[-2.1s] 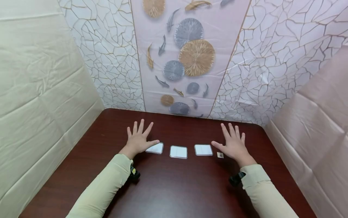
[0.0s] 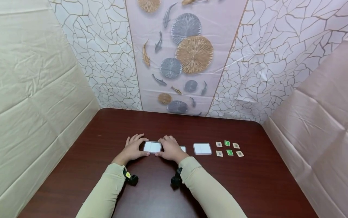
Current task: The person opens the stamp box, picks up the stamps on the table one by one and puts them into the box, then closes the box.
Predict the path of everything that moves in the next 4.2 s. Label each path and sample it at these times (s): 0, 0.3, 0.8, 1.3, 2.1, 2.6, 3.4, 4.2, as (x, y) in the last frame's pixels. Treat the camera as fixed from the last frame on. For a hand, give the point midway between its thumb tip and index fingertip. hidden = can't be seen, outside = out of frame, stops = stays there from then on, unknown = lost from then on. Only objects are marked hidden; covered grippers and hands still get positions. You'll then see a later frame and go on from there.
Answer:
clear plastic box lid: (153, 147) (153, 147) (154, 145) (159, 135) (155, 134) stops
right hand: (160, 147) (161, 146) (162, 144) (166, 135) (163, 134) (172, 130) (185, 149) (185, 152)

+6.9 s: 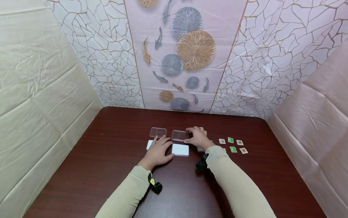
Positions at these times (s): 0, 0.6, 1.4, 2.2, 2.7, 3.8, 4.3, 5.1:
clear plastic box lid: (202, 148) (202, 148) (205, 152) (205, 140) (201, 137) stops
beige postage stamp: (222, 141) (222, 141) (222, 141) (222, 141) (222, 141) (222, 141) (222, 140) (214, 146)
left hand: (177, 148) (187, 148) (199, 151) stops
right hand: (189, 134) (207, 143) (209, 152) (208, 140) (205, 137) (225, 138) (226, 139) (218, 144)

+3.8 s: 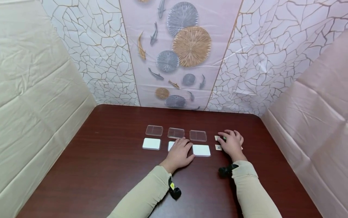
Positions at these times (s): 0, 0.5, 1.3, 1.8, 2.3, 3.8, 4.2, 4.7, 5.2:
beige postage stamp: (217, 138) (218, 138) (210, 144) (202, 148) (197, 148) stops
right hand: (221, 135) (222, 136) (214, 141) (205, 145) (200, 147) (220, 143) stops

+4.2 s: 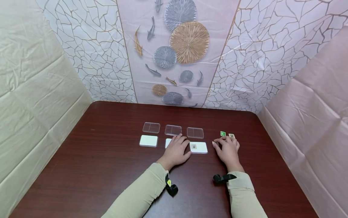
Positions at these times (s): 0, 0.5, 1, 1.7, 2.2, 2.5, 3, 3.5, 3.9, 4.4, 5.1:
beige postage stamp: (215, 144) (215, 144) (216, 143) (209, 144) (204, 146) stops
right hand: (217, 142) (217, 142) (218, 142) (212, 141) (208, 144) (206, 144) (207, 143) (218, 139) (227, 134) (229, 131) (235, 134)

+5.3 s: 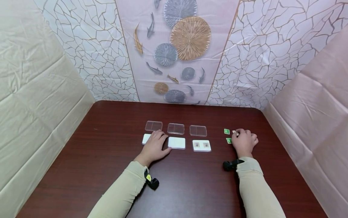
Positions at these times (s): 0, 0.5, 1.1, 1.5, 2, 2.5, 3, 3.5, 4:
beige postage stamp: (235, 133) (236, 133) (233, 134) (219, 135) (201, 137) (182, 140) (174, 141) stops
right hand: (239, 132) (242, 130) (236, 130) (224, 133) (206, 135) (187, 137) (178, 138) (176, 138) (179, 136)

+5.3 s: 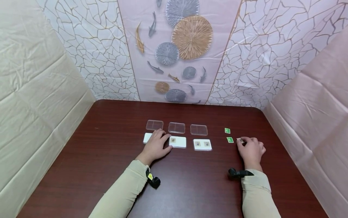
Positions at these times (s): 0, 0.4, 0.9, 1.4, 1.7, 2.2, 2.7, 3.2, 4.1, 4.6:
beige postage stamp: (239, 140) (240, 140) (241, 140) (243, 140) (239, 139) (215, 137) (191, 138) (184, 140) stops
right hand: (243, 139) (244, 139) (244, 140) (245, 136) (243, 136) (218, 135) (194, 137) (186, 138) (185, 138) (189, 136)

